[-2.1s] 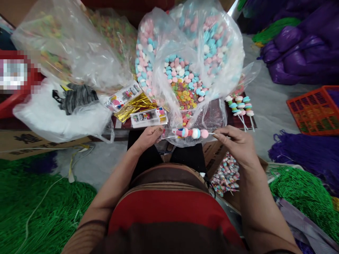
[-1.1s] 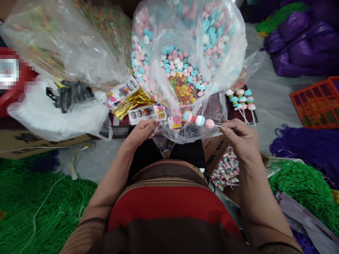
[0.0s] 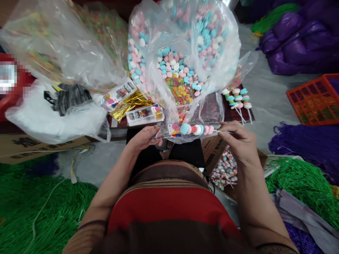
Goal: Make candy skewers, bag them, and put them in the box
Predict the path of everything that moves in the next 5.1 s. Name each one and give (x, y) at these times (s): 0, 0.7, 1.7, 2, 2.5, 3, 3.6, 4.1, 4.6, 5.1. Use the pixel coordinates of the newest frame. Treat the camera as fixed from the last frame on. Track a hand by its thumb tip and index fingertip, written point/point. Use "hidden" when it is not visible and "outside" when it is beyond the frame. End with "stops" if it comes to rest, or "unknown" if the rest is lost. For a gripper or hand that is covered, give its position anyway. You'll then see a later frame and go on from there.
pink and blue candy skewer: (197, 130) (198, 132) (185, 134) (183, 130) (176, 126) (184, 125) (170, 117) (176, 121) (167, 106) (160, 120)
clear printed candy wrapper: (179, 130) (180, 134) (177, 134) (171, 128) (166, 116) (180, 118) (173, 110) (178, 117) (164, 100) (157, 118)
right hand: (218, 132)/(217, 132) (219, 133)/(219, 133) (206, 139)/(206, 143) (202, 139)/(200, 141) (191, 140)/(185, 142) (195, 140)/(183, 141) (179, 139)/(171, 138) (187, 138)/(176, 142) (180, 135)/(176, 140) (174, 131)/(171, 135)

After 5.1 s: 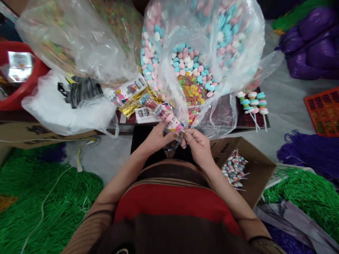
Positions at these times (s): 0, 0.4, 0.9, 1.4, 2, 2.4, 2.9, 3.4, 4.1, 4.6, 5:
pink and blue candy skewer: (171, 120) (160, 111) (182, 124) (178, 115) (129, 102) (124, 103) (126, 103) (128, 104) (129, 105) (143, 103) (149, 104)
clear printed candy wrapper: (168, 118) (157, 108) (182, 121) (179, 113) (128, 100) (123, 101) (125, 101) (127, 102) (128, 103) (143, 101) (149, 101)
gold twist tie: hidden hidden hidden hidden hidden hidden hidden hidden (153, 97) (146, 115) (155, 117)
left hand: (180, 129)/(177, 126) (174, 118)/(179, 116) (186, 137)/(186, 148) (177, 129)/(177, 137) (133, 110)/(139, 119) (129, 110)/(134, 118) (130, 109)/(136, 119) (133, 110)/(138, 119) (133, 111)/(138, 120) (148, 115)/(148, 119) unknown
right hand: (185, 132)/(180, 136) (176, 136)/(173, 141) (196, 129)/(186, 117) (172, 123)/(173, 113) (155, 101)/(153, 101) (156, 97)/(156, 100) (156, 92)/(156, 97) (158, 92)/(157, 96) (157, 97)/(157, 102) (151, 115)/(151, 123) (156, 117)/(154, 119)

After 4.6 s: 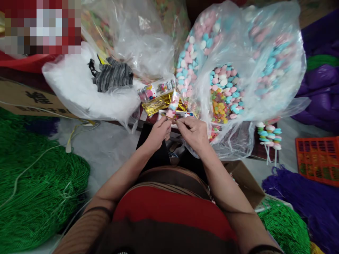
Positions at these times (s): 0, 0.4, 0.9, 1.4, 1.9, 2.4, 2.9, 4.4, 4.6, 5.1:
pink and blue candy skewer: (173, 106) (179, 109) (187, 112) (207, 128) (187, 110) (196, 115) (200, 116) (203, 119) (202, 119) (197, 118)
clear printed candy wrapper: (173, 104) (180, 106) (188, 110) (209, 127) (188, 108) (197, 113) (202, 114) (206, 118) (205, 117) (198, 116)
gold twist tie: (174, 120) (181, 123) (184, 126) (187, 140) (189, 126) (189, 127) stops
right hand: (179, 121)/(175, 129) (183, 125)/(178, 125) (186, 127)/(183, 130) (192, 138)/(189, 131) (195, 126)/(191, 129) (194, 127)/(192, 129) (191, 130)/(190, 133) (195, 127)/(195, 134) (194, 128)/(194, 136) (192, 132)/(188, 128)

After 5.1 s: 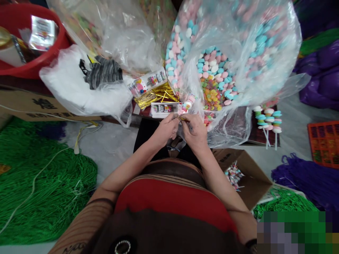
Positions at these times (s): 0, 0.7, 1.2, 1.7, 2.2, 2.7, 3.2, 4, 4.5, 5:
pink and blue candy skewer: (186, 106) (184, 108) (186, 110) (188, 110) (188, 108) (186, 108) (188, 112) (190, 106) (207, 135) (193, 123)
clear printed candy wrapper: (187, 104) (185, 106) (187, 109) (189, 109) (189, 106) (187, 107) (189, 110) (191, 104) (210, 135) (191, 126)
gold twist tie: (181, 118) (179, 119) (180, 121) (181, 121) (180, 124) (180, 124) (181, 121) (183, 118) (185, 130) (204, 105)
left hand: (179, 119)/(179, 121) (176, 121)/(175, 124) (177, 122)/(178, 125) (179, 122)/(176, 126) (182, 118)/(180, 122) (179, 120)/(178, 123) (181, 120)/(176, 128) (183, 119)/(182, 125) (183, 127)/(184, 117) (193, 139)/(215, 188)
right hand: (183, 121)/(179, 117) (181, 121)/(177, 119) (183, 122)/(181, 126) (185, 123)/(182, 126) (185, 125)/(183, 126) (181, 126)/(176, 119) (182, 123)/(179, 121) (184, 118)/(184, 120) (186, 132)/(190, 132) (209, 108)/(206, 110)

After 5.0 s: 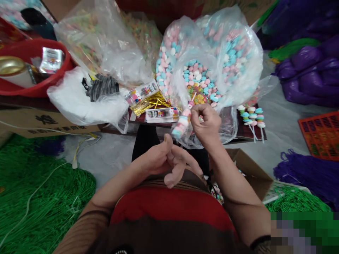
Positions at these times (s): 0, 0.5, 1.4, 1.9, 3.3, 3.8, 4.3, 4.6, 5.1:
pink and blue candy skewer: (182, 123) (181, 117) (177, 139) (188, 118) hidden hidden hidden hidden hidden
clear printed candy wrapper: (181, 126) (182, 115) (176, 141) (188, 115) hidden hidden hidden hidden hidden
clear printed candy wrapper: (162, 114) (162, 114) (162, 114) (162, 114) (162, 114) (162, 114) (167, 113) (187, 114) (190, 122)
left hand: (177, 131)/(201, 173) (171, 116)/(180, 124) (171, 115)/(175, 133) (188, 130)/(185, 130) (164, 111)/(161, 111) (166, 107)/(162, 107) (166, 106)/(166, 109) (180, 113)/(180, 116) (185, 123)/(178, 127)
right hand: (194, 109)/(192, 111) (183, 122)/(178, 124) (182, 120)/(178, 123) (189, 131)/(186, 133) (260, 157)/(262, 152) (224, 153)/(219, 150) (214, 151)/(208, 150) (191, 122)/(190, 119) (196, 121)/(197, 127)

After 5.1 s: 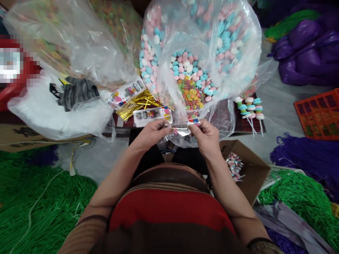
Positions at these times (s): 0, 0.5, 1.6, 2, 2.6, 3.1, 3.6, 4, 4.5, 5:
clear printed candy wrapper: (181, 126) (189, 128) (209, 122) (207, 124) (200, 129) (189, 132) (189, 130) (185, 130) (184, 133) (181, 136)
white, green and blue candy skewer: (242, 107) (242, 107) (242, 107) (242, 107) (197, 128) (188, 134) (186, 136) (183, 134) (184, 136) (188, 130)
left hand: (176, 128)/(170, 131) (178, 129)/(166, 138) (174, 122)/(170, 127) (174, 125)/(170, 130) (183, 132)/(176, 108) (176, 133)/(180, 124) (175, 133)/(180, 125) (171, 131)/(176, 125) (174, 134)/(179, 127) (176, 127)/(177, 120)
right hand: (189, 124)/(191, 129) (189, 125)/(189, 130) (252, 118)/(248, 117) (252, 116)/(249, 118) (210, 138)/(209, 142) (198, 143)/(195, 144) (192, 143)/(190, 145) (193, 143)/(185, 131) (186, 142)/(184, 146) (194, 143)/(187, 131)

